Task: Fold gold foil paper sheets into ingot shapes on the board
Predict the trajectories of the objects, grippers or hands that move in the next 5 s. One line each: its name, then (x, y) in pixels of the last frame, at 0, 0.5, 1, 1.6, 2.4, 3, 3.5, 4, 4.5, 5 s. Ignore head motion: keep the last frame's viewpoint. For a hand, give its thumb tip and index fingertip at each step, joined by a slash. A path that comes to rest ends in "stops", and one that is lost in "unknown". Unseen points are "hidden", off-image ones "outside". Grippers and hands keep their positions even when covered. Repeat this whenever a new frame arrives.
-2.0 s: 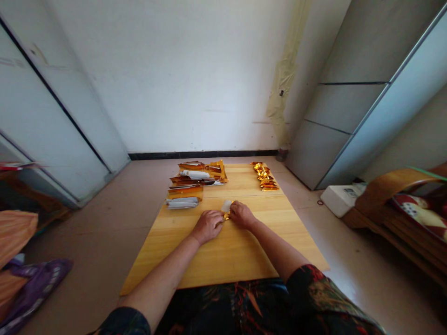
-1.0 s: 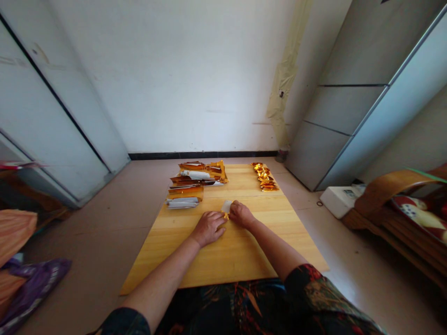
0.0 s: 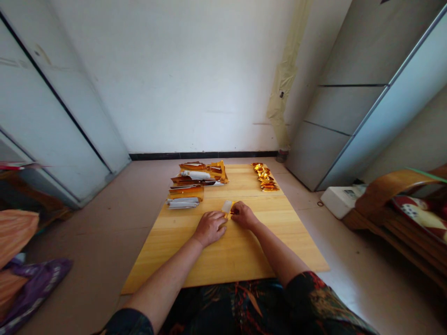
left hand: (224, 227)/(229, 222) (224, 227)/(228, 222) (226, 221)/(226, 223) (222, 216)/(223, 220) (226, 220)/(223, 220) (227, 217)/(225, 220) (225, 217)/(226, 219) (222, 220)/(224, 222) (224, 223)/(226, 223) (222, 226)/(227, 224)
right hand: (234, 216)/(232, 215) (238, 214)/(232, 212) (236, 210)/(231, 211) (234, 222)/(234, 224) (235, 219)/(237, 222) (235, 216)/(237, 218) (236, 218)/(235, 216) (237, 218)/(236, 220) (236, 218)/(236, 219) (232, 216)/(234, 216)

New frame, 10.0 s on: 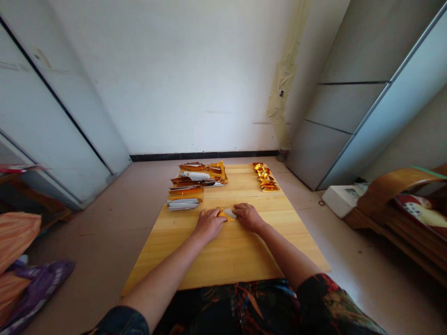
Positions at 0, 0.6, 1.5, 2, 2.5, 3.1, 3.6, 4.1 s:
right hand: (238, 216)/(231, 214) (236, 218)/(231, 214) (233, 226)/(230, 218) (231, 221)/(229, 219) (233, 222)/(229, 218) (231, 225)/(228, 215) (231, 225)/(229, 215) (228, 221)/(228, 216)

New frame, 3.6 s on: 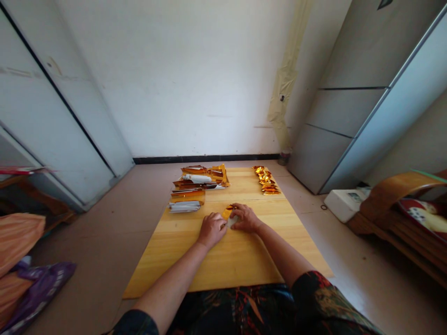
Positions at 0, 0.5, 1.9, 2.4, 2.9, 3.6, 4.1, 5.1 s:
right hand: (232, 228)/(230, 218) (229, 224)/(229, 219) (232, 218)/(231, 220) (232, 219)/(231, 220) (236, 219)/(232, 215) (237, 219)/(233, 209) (234, 219)/(230, 215) (234, 220)/(230, 216)

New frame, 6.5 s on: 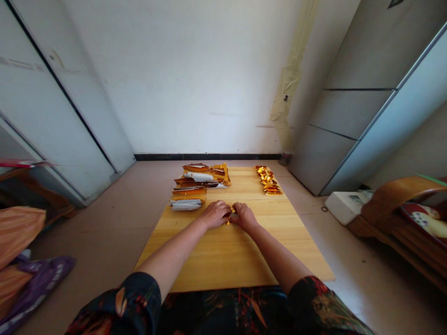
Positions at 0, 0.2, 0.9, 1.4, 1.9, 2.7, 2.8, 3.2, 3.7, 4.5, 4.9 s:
left hand: (229, 218)/(233, 215) (229, 219)/(234, 214) (229, 217)/(230, 218) (224, 221)/(231, 218) (225, 221)/(227, 219) (224, 219)/(225, 219) (224, 219)/(224, 219) (222, 220)/(225, 219) (223, 217)/(228, 216) (226, 213)/(225, 213) (226, 211)/(223, 213)
right hand: (232, 217)/(233, 211) (232, 218)/(234, 214) (235, 217)/(234, 216) (230, 224)/(232, 224) (234, 221)/(235, 221) (231, 222)/(234, 222) (233, 221)/(234, 223) (231, 223)/(231, 224) (238, 218)/(237, 219) (240, 214)/(240, 214) (239, 213)/(240, 213)

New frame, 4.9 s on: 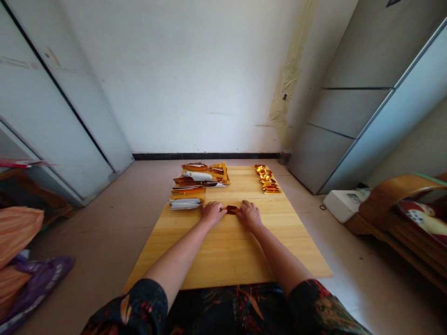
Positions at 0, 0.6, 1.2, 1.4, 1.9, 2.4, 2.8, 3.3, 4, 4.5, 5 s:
left hand: (225, 210)/(222, 212) (226, 209)/(223, 210) (227, 209)/(223, 209) (227, 209)/(223, 208) (224, 208)/(223, 209) (225, 208)/(224, 206) (231, 213)/(232, 209) (231, 215)/(233, 213) (231, 214)/(231, 217) (228, 211)/(229, 213) (227, 211)/(230, 210)

